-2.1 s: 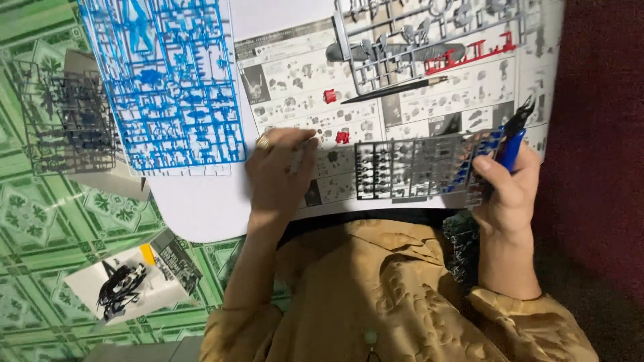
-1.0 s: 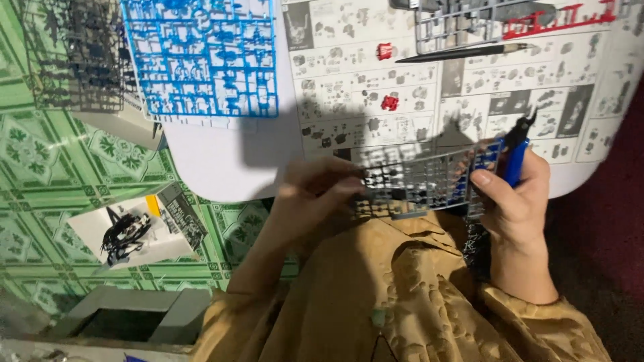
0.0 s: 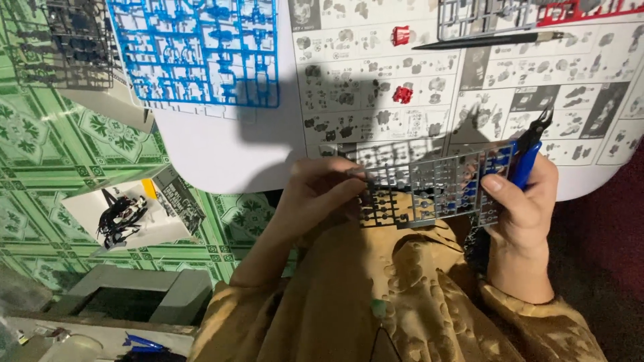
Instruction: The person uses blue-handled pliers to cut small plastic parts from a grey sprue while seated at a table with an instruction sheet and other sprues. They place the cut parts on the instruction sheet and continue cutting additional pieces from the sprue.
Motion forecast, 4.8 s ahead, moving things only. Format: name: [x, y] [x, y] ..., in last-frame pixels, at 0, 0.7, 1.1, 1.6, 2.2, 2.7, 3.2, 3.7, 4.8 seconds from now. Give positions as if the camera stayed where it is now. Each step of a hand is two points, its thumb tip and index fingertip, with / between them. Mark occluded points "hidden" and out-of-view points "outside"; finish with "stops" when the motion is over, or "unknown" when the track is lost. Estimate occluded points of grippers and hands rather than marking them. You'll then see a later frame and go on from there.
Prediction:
small dark grey sprue: [435, 188] [480, 190] [518, 206] [506, 208] [470, 187] [442, 184] [436, 188] [433, 192] [354, 210]
blue-handled cutting pliers: [525, 154] [593, 141] outside [628, 144] [585, 135] [562, 134] [553, 136] [542, 132] [448, 199]
left hand: [360, 183]/[367, 180] [394, 166]/[402, 169] [364, 201]/[415, 193] [427, 253]/[450, 230] [436, 258]/[444, 225] [416, 245]/[416, 209] [413, 251]/[412, 209] [414, 258]/[416, 205] [354, 221]/[349, 216]
right hand: [487, 175]/[496, 181] [559, 181]/[553, 167] [618, 201]/[615, 206] [610, 213]/[599, 206] [551, 187]/[550, 172] [519, 181]/[523, 170] [513, 184]/[523, 189] [507, 183]/[506, 167] [409, 222]/[415, 201]

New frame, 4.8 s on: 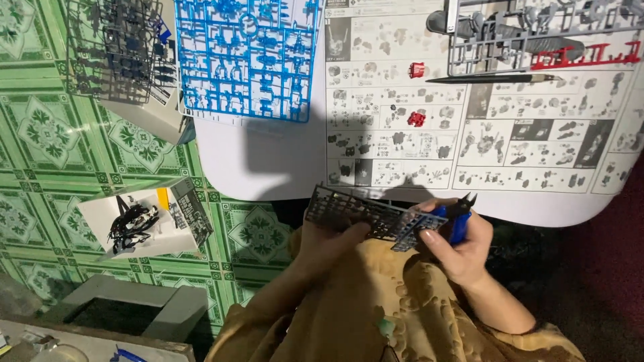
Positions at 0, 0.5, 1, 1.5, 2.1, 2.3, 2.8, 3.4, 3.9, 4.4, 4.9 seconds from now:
small dark grey sprue: [370, 216] [348, 210] [357, 206] [365, 181] [352, 170] [351, 172] [351, 166] [350, 189] [345, 166] [362, 197] [407, 188]
blue-handled cutting pliers: [456, 218] [471, 150] [493, 136] stops
left hand: [371, 226]/[366, 221] [348, 220]/[348, 207] [356, 214]/[357, 204] [350, 181]/[363, 178] [338, 178]/[354, 166] [338, 179]/[356, 168] [337, 173]/[355, 162] [335, 205]/[349, 178] [337, 175]/[345, 163] [372, 202]/[364, 194] [409, 212]/[407, 195]
right hand: [421, 231]/[427, 212] [463, 154]/[479, 128] [465, 136]/[502, 99] [400, 108]/[412, 90] [391, 129]/[394, 114] [415, 133]/[415, 121] [430, 149]/[432, 144] [405, 140]/[403, 138] [409, 141]/[409, 139] [396, 210]/[396, 205] [439, 210]/[436, 213]

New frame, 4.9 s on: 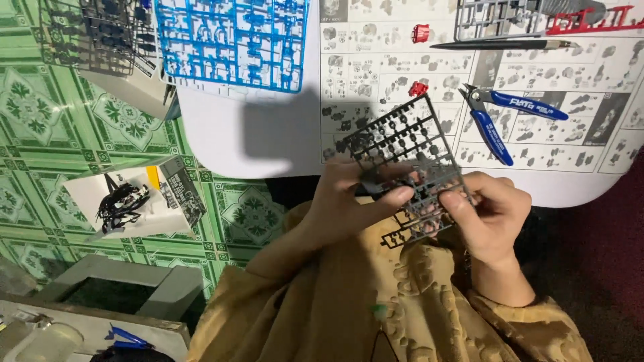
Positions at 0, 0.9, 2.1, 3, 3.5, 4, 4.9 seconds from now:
small dark grey sprue: [411, 167] [406, 158] [408, 132] [380, 137] [360, 141] [373, 145] [400, 128]
left hand: [413, 193]/[411, 175] [408, 180]/[408, 164] [410, 149]/[408, 139] [395, 154]/[386, 134] [372, 154]/[365, 139] [379, 159]/[372, 144] [383, 148]/[387, 148]
right hand: [443, 191]/[440, 195] [438, 184]/[440, 182] [433, 158]/[432, 163] [398, 166]/[399, 169] [390, 168]/[391, 175] [399, 164]/[396, 171] [426, 152]/[426, 157]

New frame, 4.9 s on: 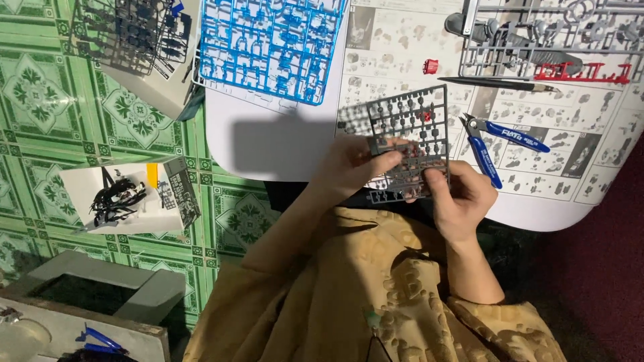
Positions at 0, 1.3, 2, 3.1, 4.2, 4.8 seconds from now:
small dark grey sprue: [411, 144] [417, 141] [421, 130] [427, 128] [430, 127] [432, 122]
left hand: [398, 158]/[399, 159] [422, 156]/[407, 154] [428, 144]/[421, 124] [390, 123]/[397, 117] [391, 107]/[408, 97] [397, 105]/[411, 86]
right hand: [431, 168]/[430, 173] [433, 165]/[434, 169] [439, 157]/[438, 163] [443, 155]/[442, 161] [449, 153]/[447, 159] [451, 152]/[448, 156]

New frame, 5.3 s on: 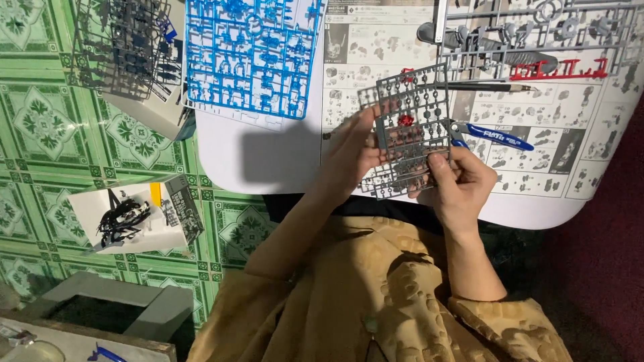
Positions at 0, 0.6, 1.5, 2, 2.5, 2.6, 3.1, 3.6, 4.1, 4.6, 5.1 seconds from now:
left hand: [373, 112]/[395, 100] [358, 124]/[381, 107] [365, 118]/[391, 102] [364, 117]/[387, 103] [362, 123]/[382, 113] [356, 116]/[385, 107] [374, 123]/[384, 110] [367, 113]/[387, 99] [370, 118]/[391, 106] [376, 122]/[396, 109] [375, 128]/[390, 114]

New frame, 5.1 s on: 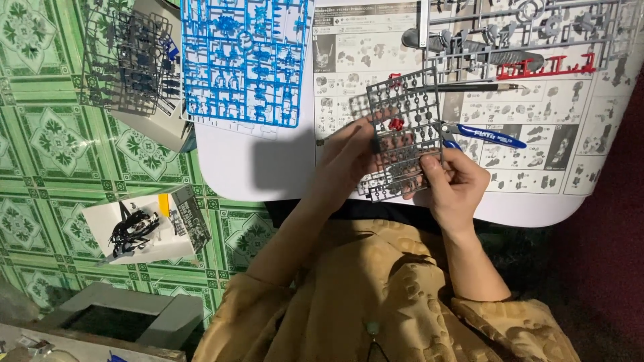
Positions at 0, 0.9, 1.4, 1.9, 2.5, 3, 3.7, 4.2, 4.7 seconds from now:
left hand: [364, 132]/[381, 119] [412, 144]/[398, 132] [408, 141]/[407, 134] [405, 137]/[399, 137] [405, 141]/[403, 144] [414, 146]/[406, 137] [412, 142]/[405, 139] [401, 137]/[398, 152] [408, 136]/[406, 144]

